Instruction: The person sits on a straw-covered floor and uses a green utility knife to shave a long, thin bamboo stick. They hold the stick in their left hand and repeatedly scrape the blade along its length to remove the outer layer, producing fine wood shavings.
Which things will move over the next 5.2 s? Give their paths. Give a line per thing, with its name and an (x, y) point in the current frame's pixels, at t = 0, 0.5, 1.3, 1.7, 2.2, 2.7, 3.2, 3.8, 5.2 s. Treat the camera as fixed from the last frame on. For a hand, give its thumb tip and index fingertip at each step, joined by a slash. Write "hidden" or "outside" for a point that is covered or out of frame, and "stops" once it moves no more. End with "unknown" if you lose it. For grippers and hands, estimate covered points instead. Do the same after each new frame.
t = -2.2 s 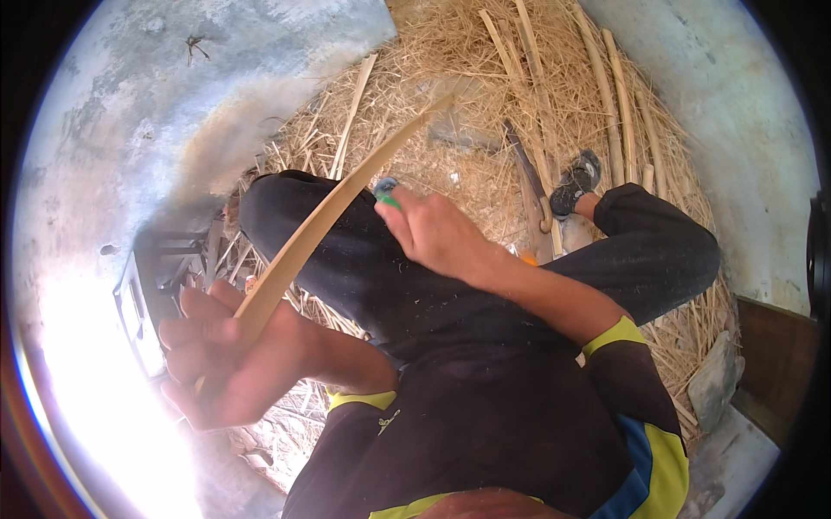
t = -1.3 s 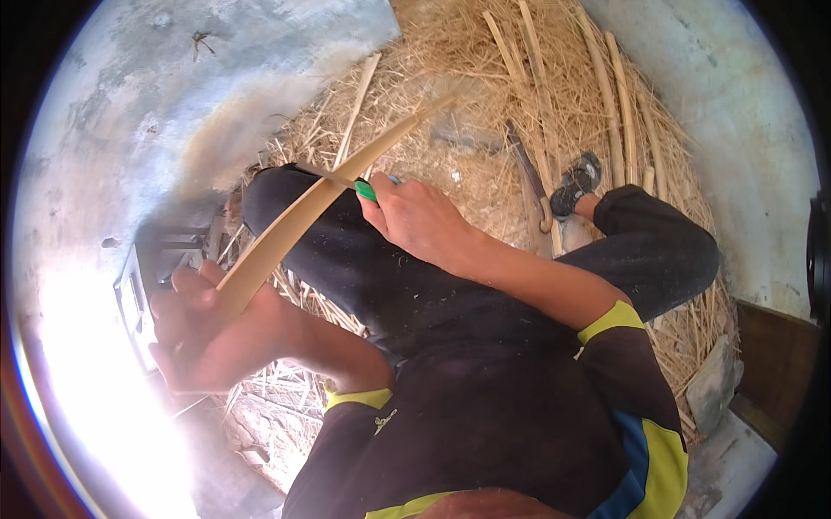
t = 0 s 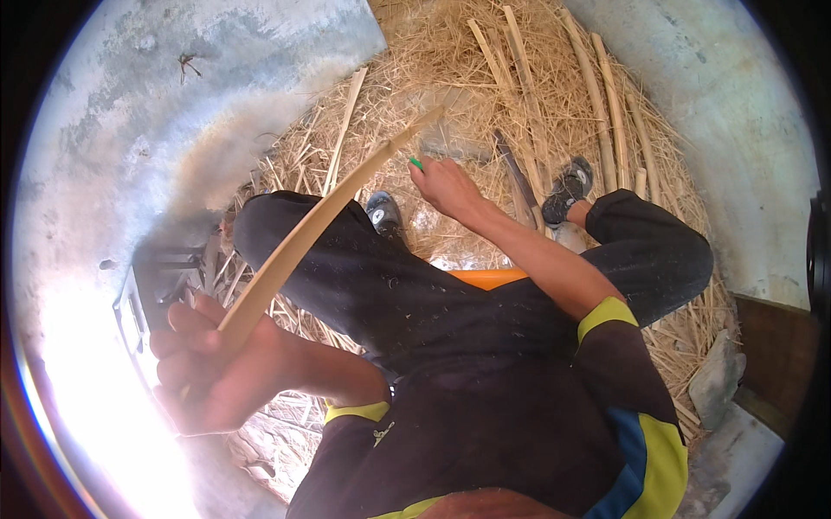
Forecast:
long thin bamboo strip: (330, 205) (323, 204) (319, 199) (322, 205) (322, 215) (322, 248) (361, 242) (355, 250) (344, 225)
green utility knife: (414, 161) (394, 170) (407, 157) (409, 150) (449, 138) (376, 264) (401, 218) (391, 216) (439, 149)
left hand: (168, 384)/(203, 376) (148, 369)/(172, 351) (142, 361)/(183, 361) (147, 366)/(191, 359) (193, 387)/(210, 382) (304, 337)/(262, 389) (274, 446)/(290, 406) (228, 432)/(268, 390) (243, 377)/(238, 380)
right hand: (404, 175)/(419, 182) (387, 182)/(404, 184) (400, 164)/(415, 175) (427, 153)/(436, 158) (449, 157)/(455, 152) (380, 264)/(398, 251) (403, 229)/(422, 223) (403, 218)/(419, 212) (438, 154)/(449, 156)

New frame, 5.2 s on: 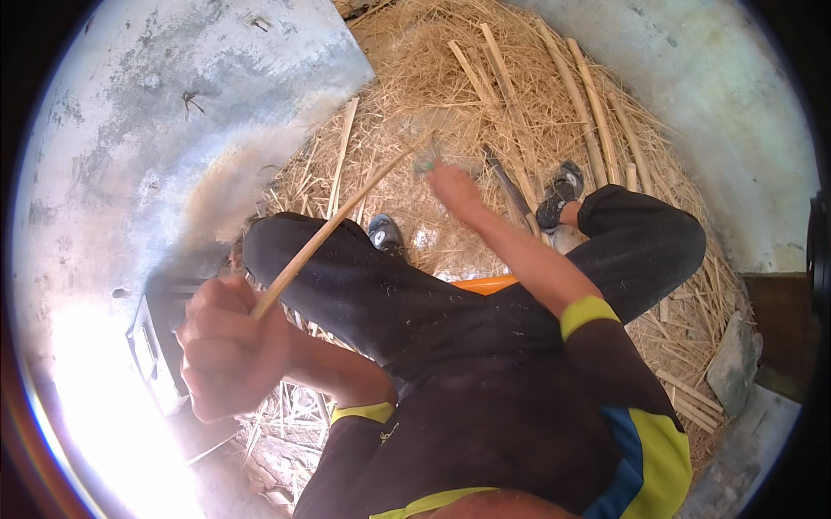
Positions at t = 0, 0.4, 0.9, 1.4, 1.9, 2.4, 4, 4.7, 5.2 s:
long thin bamboo strip: (336, 219) (315, 224) (321, 245) (322, 227) (329, 225) (320, 220) (334, 213) (320, 225) (325, 224)
green utility knife: (430, 166) (441, 173) (377, 208) (386, 201) (367, 216) (362, 205) (366, 243) (353, 244) (385, 213)
left hand: (249, 348)/(245, 357) (165, 327)/(210, 332) (177, 359)/(231, 349) (166, 347)/(220, 343) (168, 346)/(223, 350) (162, 342)/(209, 353) (180, 364)/(234, 365) (172, 355)/(228, 356) (190, 338)/(234, 355)
right hand: (429, 170)/(440, 172) (420, 150)/(423, 168) (374, 226)/(389, 218) (386, 216)/(397, 207) (375, 222)/(390, 218) (370, 219)/(383, 209) (366, 253)/(386, 249) (359, 256)/(376, 251) (381, 223)/(395, 218)

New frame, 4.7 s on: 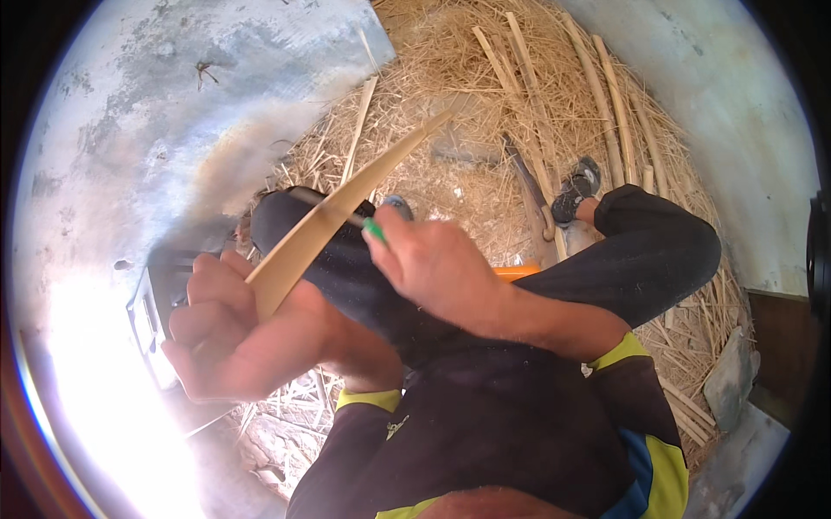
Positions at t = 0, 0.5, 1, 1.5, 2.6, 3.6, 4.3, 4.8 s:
long thin bamboo strip: (341, 204) (349, 202) (371, 199) (366, 214) (371, 219) (369, 196) (350, 187) (352, 187)
green utility knife: (370, 227) (406, 196) (421, 198) (391, 213) (437, 194) (403, 211) (400, 183) (437, 164)
left hand: (169, 342)/(231, 344) (189, 324)/(237, 343) (300, 347)/(281, 346) (319, 295)/(278, 341) (249, 360)/(266, 344) (238, 328)/(247, 336) (209, 257)/(211, 285) (184, 270)/(191, 288)
right hand: (376, 240)/(394, 235) (401, 206)/(416, 202) (421, 207)/(436, 206) (397, 224)/(415, 217) (437, 204)/(448, 199) (406, 220)/(419, 215) (406, 198)/(418, 191) (438, 173)/(449, 171)

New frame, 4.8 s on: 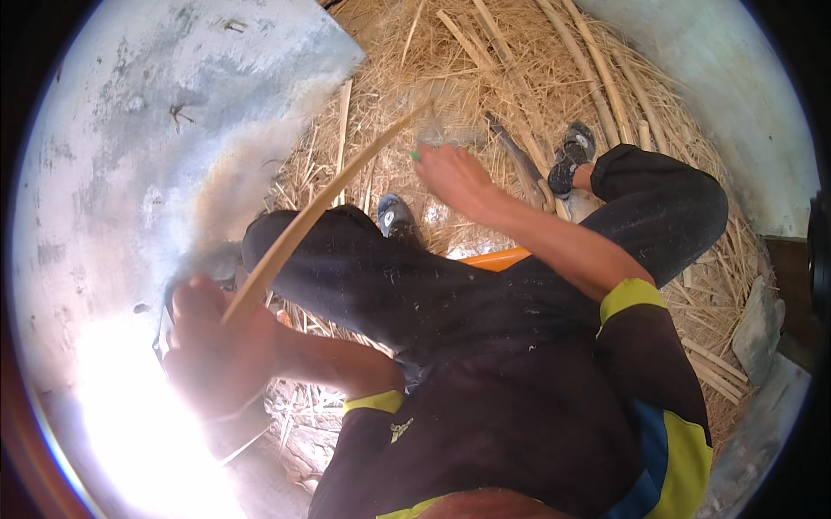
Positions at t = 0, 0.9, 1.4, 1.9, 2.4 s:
green utility knife: (415, 156) (350, 204) (386, 177) (412, 146) (439, 136)
left hand: (184, 309)/(193, 323) (177, 374)/(230, 372) (162, 358)/(214, 358) (171, 354)/(222, 351) (189, 359)/(223, 356)
right hand: (418, 165)/(430, 161) (361, 217)/(365, 199) (389, 187)/(399, 173) (408, 156)/(416, 149) (443, 146)/(453, 144)

